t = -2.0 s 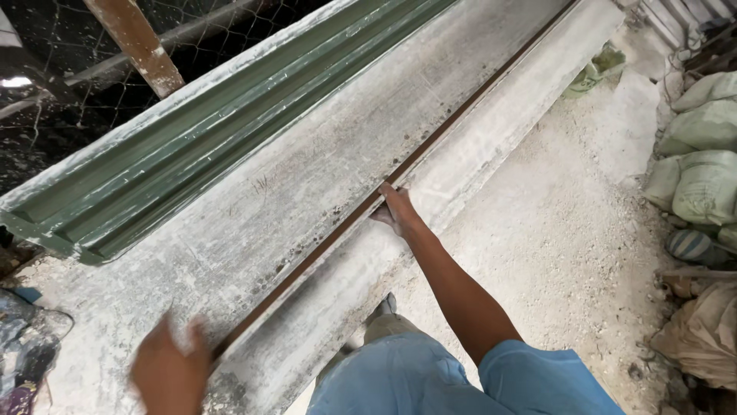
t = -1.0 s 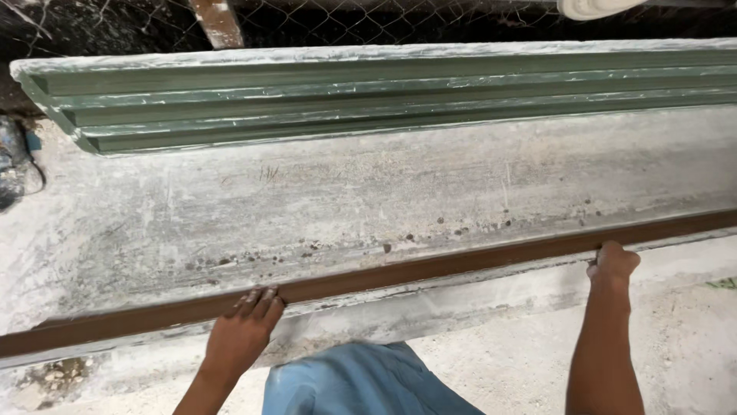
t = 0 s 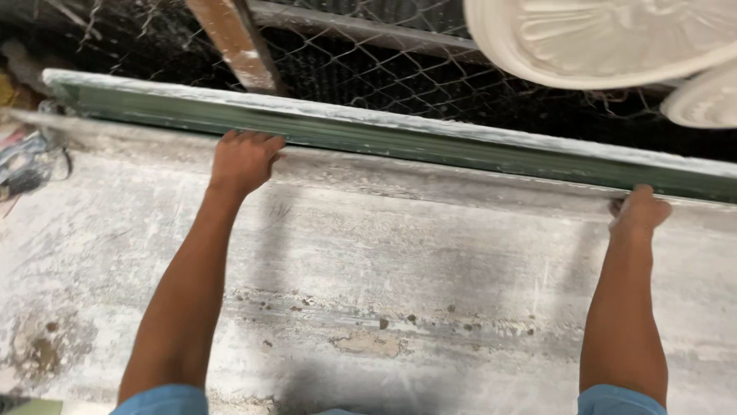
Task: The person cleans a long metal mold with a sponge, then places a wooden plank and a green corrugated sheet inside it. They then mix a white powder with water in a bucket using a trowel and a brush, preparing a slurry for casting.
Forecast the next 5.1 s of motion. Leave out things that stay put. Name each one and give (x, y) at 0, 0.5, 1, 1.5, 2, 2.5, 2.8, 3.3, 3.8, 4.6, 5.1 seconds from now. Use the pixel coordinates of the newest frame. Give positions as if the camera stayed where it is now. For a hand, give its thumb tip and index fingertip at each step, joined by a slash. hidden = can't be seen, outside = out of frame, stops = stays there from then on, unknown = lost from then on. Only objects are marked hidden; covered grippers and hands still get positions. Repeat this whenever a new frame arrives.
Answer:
long gray plaster-stained mold with brown edge: (438, 184) (425, 164) (399, 145) stops
left hand: (280, 154)/(278, 147) (272, 134)/(267, 111) (302, 330)/(294, 290) outside outside outside outside outside outside outside outside
right hand: (644, 180)/(655, 183) (629, 192)/(633, 195) (322, 286)/(297, 280) (172, 309)/(190, 290) (40, 379)/(65, 357) outside/(8, 349) outside/(21, 355) outside/(18, 363) outside (123, 395)/(149, 363) outside/(175, 396)

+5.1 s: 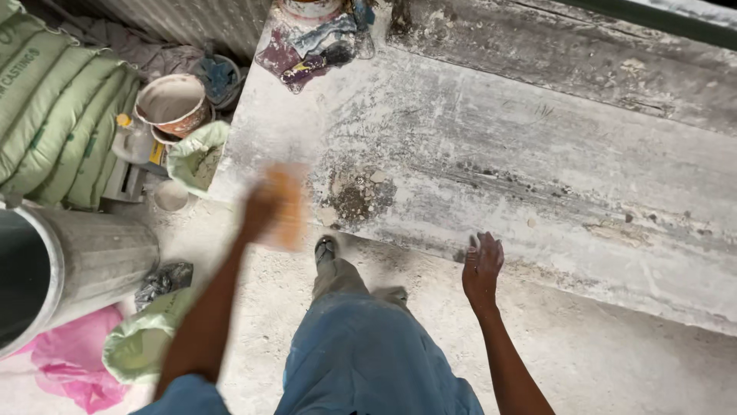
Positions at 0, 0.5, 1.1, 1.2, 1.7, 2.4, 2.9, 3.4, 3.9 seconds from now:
orange plastic scraper: (283, 207) (314, 189) (371, 170) (417, 179) (330, 186) (375, 151) (578, 188) (525, 142) (464, 143)
left hand: (308, 193)/(288, 174) (318, 174)/(304, 156) (380, 154)/(370, 127) (425, 164)/(416, 137) (330, 179)/(326, 169) (368, 134)/(356, 116) (564, 164)/(559, 148) (519, 138)/(519, 117) (457, 134)/(453, 129)
right hand: (467, 248)/(475, 231) (429, 232)/(446, 216) (440, 251)/(459, 239) (435, 242)/(457, 231) (501, 328)/(511, 323) (554, 238)/(569, 224) (581, 242)/(596, 231) (592, 255)/(617, 251) (604, 254)/(618, 250)

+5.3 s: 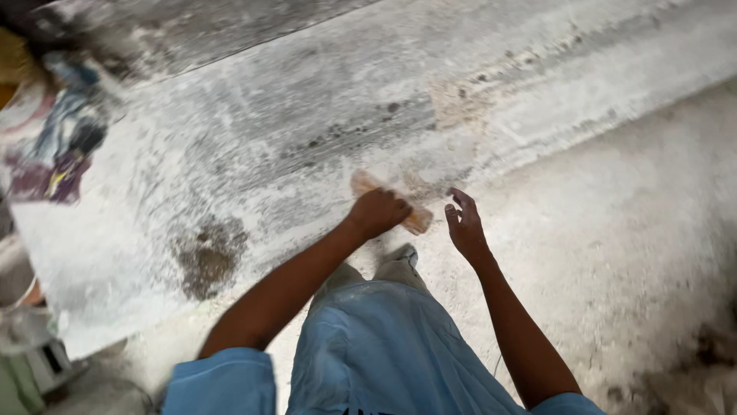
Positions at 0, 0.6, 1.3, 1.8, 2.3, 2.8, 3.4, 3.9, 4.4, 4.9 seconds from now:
orange plastic scraper: (393, 202) (449, 184) (507, 151) (498, 110) (358, 138) (457, 52) (508, 16) (508, 8) (503, 22) (623, 12)
left hand: (391, 219)/(401, 211) (457, 197)/(467, 190) (505, 164)/(520, 148) (507, 126)/(512, 120) (364, 122)/(351, 126) (456, 38)/(444, 35) outside outside (506, 13)/(478, 6) (624, 19)/(595, 13)
right hand: (450, 205)/(455, 188) (479, 245)/(480, 233) (568, 157)/(563, 151) (566, 115)/(564, 105) (551, 97)/(566, 82) (555, 100)/(569, 86) (557, 95)/(573, 78) (611, 59)/(624, 38) (603, 64)/(606, 42) (627, 54)/(630, 30)

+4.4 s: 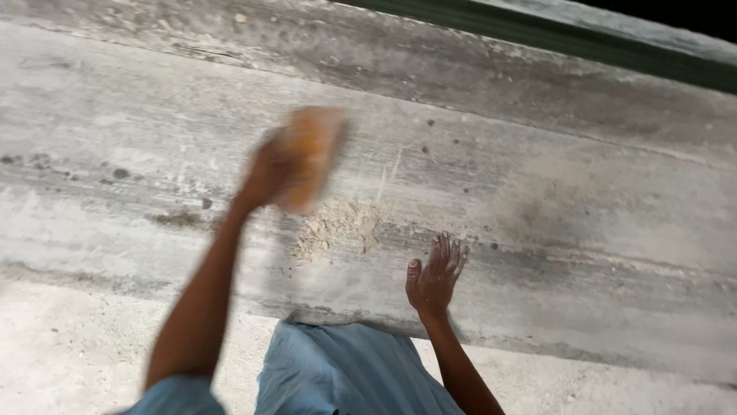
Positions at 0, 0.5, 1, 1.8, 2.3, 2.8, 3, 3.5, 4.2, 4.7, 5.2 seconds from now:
orange plastic scraper: (309, 158) (468, 223) (202, 253) (394, 311) (578, 343) (358, 274) (471, 269) (382, 227) (375, 167) (628, 209) (621, 197)
left hand: (304, 152)/(297, 124) (460, 231)/(450, 203) (215, 271)/(187, 253) (381, 323)/(403, 323) (573, 361)/(579, 360) (361, 272)/(356, 261) (471, 262)/(460, 246) (386, 216)/(372, 195) (375, 155)/(362, 129) (635, 198)/(625, 170) (643, 185)/(631, 166)
right hand: (416, 260)/(439, 239) (446, 266)/(470, 243) (445, 318)/(466, 302) outside (603, 408)/(606, 395) (590, 368)/(587, 354) (581, 330)/(581, 314) (597, 300)/(610, 284) (598, 304)/(613, 288) (631, 312)/(642, 295) (706, 317)/(702, 297)

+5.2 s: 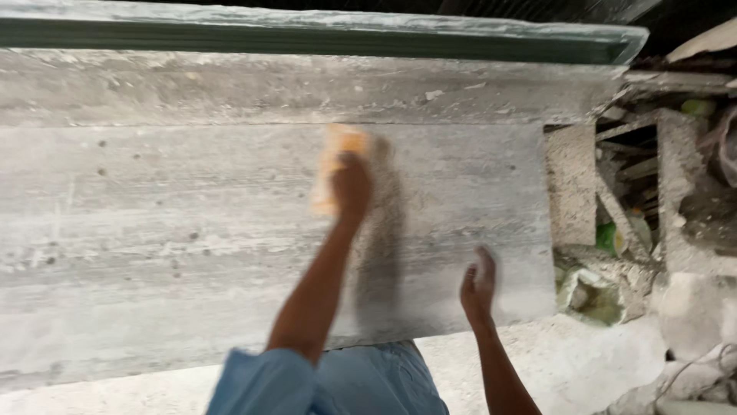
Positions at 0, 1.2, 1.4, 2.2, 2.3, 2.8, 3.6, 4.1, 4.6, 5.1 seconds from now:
orange plastic scraper: (342, 168) (362, 239) (229, 315) (373, 325) (411, 319) (572, 261) (477, 227) (549, 208) (319, 202) (508, 170)
left hand: (358, 152)/(336, 136) (351, 236)/(351, 226) (221, 314)/(224, 305) (365, 342)/(386, 340) (403, 334)/(418, 328) (540, 275)/(548, 261) (471, 227)/(458, 213) (538, 219)/(528, 198) (327, 195)/(326, 186) (494, 183)/(486, 162)
right hand: (472, 265)/(477, 246) (519, 270)/(535, 257) (520, 316)/(526, 304) (559, 401)/(553, 387) (565, 393)/(559, 380) (582, 302)/(573, 293) (538, 252)/(543, 237) (538, 256)/(542, 242) (532, 254)/(537, 243) (530, 254)/(536, 244)

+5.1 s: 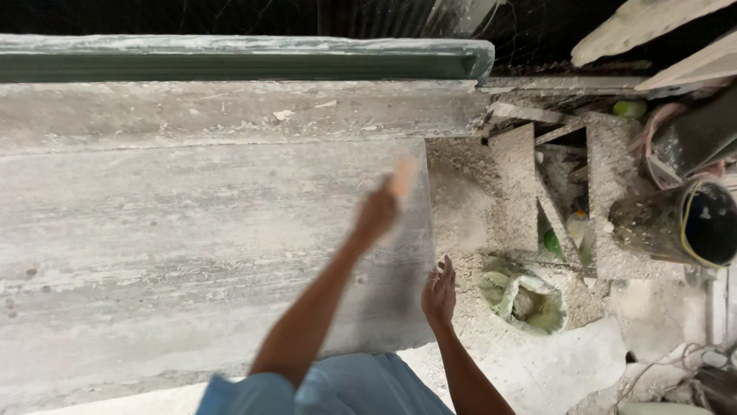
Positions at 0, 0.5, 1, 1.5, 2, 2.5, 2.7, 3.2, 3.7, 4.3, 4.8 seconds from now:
orange plastic scraper: (402, 182) (433, 192) (168, 248) (463, 282) outside outside outside outside outside outside outside
left hand: (385, 196)/(381, 174) (447, 190)/(438, 179) (196, 247)/(188, 232) (455, 287)/(451, 275) outside outside outside outside outside outside outside
right hand: (434, 268)/(447, 256) (429, 267)/(442, 255) (425, 258)/(431, 246) (482, 268)/(490, 267) (230, 330)/(234, 346) outside/(34, 411) outside outside outside outside outside

